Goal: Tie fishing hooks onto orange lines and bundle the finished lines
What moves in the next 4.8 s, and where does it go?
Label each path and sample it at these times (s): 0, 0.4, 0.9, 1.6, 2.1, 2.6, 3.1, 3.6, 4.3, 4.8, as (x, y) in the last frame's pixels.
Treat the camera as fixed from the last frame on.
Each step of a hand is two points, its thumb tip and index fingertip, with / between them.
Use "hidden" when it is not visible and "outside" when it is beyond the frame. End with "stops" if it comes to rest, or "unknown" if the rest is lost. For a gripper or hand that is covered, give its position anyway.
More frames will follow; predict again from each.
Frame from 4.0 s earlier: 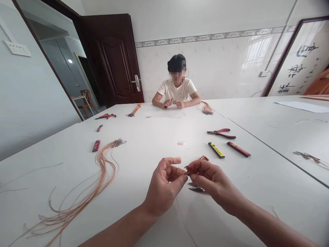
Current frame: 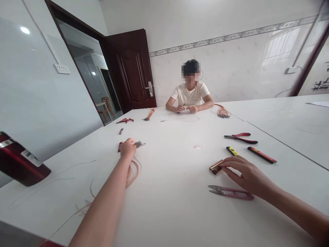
pink thread snips: (231, 193) (231, 193) (231, 193) (231, 193) (231, 193) (231, 193) (231, 193) (231, 193) (226, 188) (227, 188)
fishing hook on orange line: hidden hidden (146, 145) (142, 135) (213, 168) (216, 176) (212, 178) (208, 173) (204, 170) (204, 170)
left hand: (136, 142)/(134, 141) (140, 145)/(139, 143) (149, 146)/(149, 144) (144, 136)/(144, 132) (215, 173)/(206, 157) (220, 182)/(211, 168) (214, 182)/(209, 171) (208, 179)/(203, 168) (204, 175)/(200, 165) (204, 176)/(200, 166)
right hand: (226, 169)/(219, 168) (228, 168)/(222, 167) (228, 170)/(221, 170) (228, 170)/(222, 172) (222, 174)/(215, 172) (221, 177)/(218, 182) (217, 181)/(221, 190) (223, 179)/(223, 183) (228, 195)/(222, 187) (227, 192)/(223, 189)

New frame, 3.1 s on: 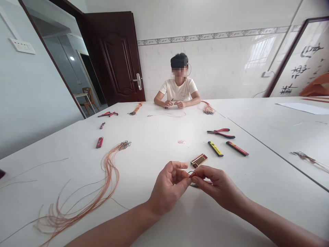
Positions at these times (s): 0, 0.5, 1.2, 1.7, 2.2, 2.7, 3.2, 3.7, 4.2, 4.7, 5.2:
gold and dark red lighter: (199, 161) (199, 161) (199, 161) (199, 161) (196, 163) (196, 161) (197, 162) (202, 158) (204, 176) (204, 172) (201, 175)
pink thread snips: (198, 184) (198, 184) (203, 183) (204, 182) (210, 172) stops
fishing hook on orange line: (190, 174) (186, 169) (182, 167) (183, 167) (182, 167) (181, 166) (181, 165) (180, 164) (179, 164) (187, 171) (188, 173)
left hand: (191, 179)/(188, 168) (186, 175)/(183, 164) (182, 172)/(179, 162) (183, 172)/(180, 163) (182, 171)/(179, 163) (181, 171)/(178, 163) (181, 171)/(178, 163) (180, 169)/(178, 162) (179, 168)/(178, 161) (186, 176)/(184, 168) (188, 177)/(185, 170)
right hand: (194, 177)/(197, 185) (200, 174)/(200, 178) (205, 189)/(200, 182) (204, 186)/(201, 184) (206, 165)/(193, 159) (204, 165)/(193, 161) (201, 165)/(193, 160) (208, 163)/(199, 156) (203, 179)/(203, 180) (190, 177)/(189, 175) (192, 178)/(199, 186)

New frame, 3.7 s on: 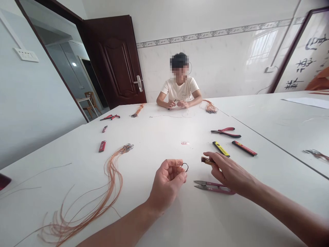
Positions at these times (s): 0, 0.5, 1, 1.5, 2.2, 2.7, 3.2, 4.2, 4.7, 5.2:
gold and dark red lighter: (208, 161) (212, 180) (211, 176) (208, 180) (206, 185) (205, 186) (207, 186) (205, 180) stops
fishing hook on orange line: (185, 167) (184, 168) (192, 175) (194, 177) (189, 172) (189, 172) (190, 175) (192, 177) stops
left hand: (185, 173)/(183, 165) (184, 172)/(182, 165) (192, 180)/(189, 171) (194, 182)/(191, 174) (189, 177)/(185, 169) (189, 178)/(185, 170) (190, 180)/(187, 172) (192, 182)/(189, 173) stops
right hand: (214, 165)/(204, 158) (209, 182)/(209, 183) (196, 181)/(195, 179) (199, 182)/(206, 191) (196, 187)/(201, 193) (196, 189)/(196, 193) (195, 187)/(190, 183) (194, 182)/(197, 191) (193, 183)/(198, 192) (193, 185)/(199, 193)

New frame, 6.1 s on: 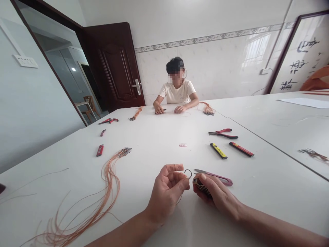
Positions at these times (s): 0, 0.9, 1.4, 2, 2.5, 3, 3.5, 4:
gold and dark red lighter: (202, 186) (203, 187) (202, 186) (195, 189) (200, 190) stops
fishing hook on orange line: (188, 174) (191, 176) (191, 175) (187, 173) (193, 180) (193, 182) stops
left hand: (187, 178)/(182, 169) (191, 180)/(185, 171) (190, 180)/(185, 172) (186, 177)/(182, 170) (194, 185)/(188, 173) (194, 186)/(189, 175) stops
right hand: (197, 173)/(200, 196) (199, 177)/(202, 197) (200, 177)/(205, 198) (191, 194)/(199, 195) (197, 183)/(200, 190) (197, 181)/(195, 188) stops

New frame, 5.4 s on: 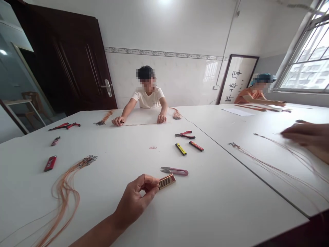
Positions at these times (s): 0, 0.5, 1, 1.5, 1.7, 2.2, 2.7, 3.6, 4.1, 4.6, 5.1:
fishing hook on orange line: hidden hidden hidden hidden hidden (90, 160) (84, 158) (149, 168) (150, 173) stops
left hand: (156, 189)/(157, 186) (155, 187)/(157, 184) (147, 182)/(152, 172) (87, 158)/(87, 157) (88, 165)/(88, 163) (93, 164)/(92, 160) (88, 158)/(88, 156) (146, 173)/(143, 160) (146, 177)/(146, 164) (147, 179)/(145, 165) (148, 182)/(145, 166)

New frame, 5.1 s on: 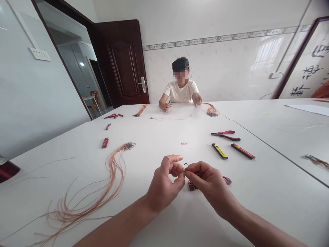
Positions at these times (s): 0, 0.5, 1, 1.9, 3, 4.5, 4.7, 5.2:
gold and dark red lighter: (193, 186) (193, 186) (193, 186) (199, 182) (202, 171) (195, 180) stops
fishing hook on orange line: (186, 167) (186, 166) (186, 170) (177, 164) (187, 172) (179, 164) (181, 166) (182, 167)
left hand: (183, 175)/(181, 158) (184, 171)/(176, 155) (185, 175)/(178, 158) (177, 168)/(170, 154) (186, 175)/(180, 162) (179, 169)/(173, 156) (181, 170)/(175, 156) (182, 171)/(176, 157)
right hand: (187, 171)/(190, 175) (187, 170)/(194, 170) (190, 175)/(194, 172) (202, 184)/(193, 178) (191, 175)/(196, 177) (194, 166)/(188, 184) (193, 165)/(190, 186) (192, 169)/(192, 186)

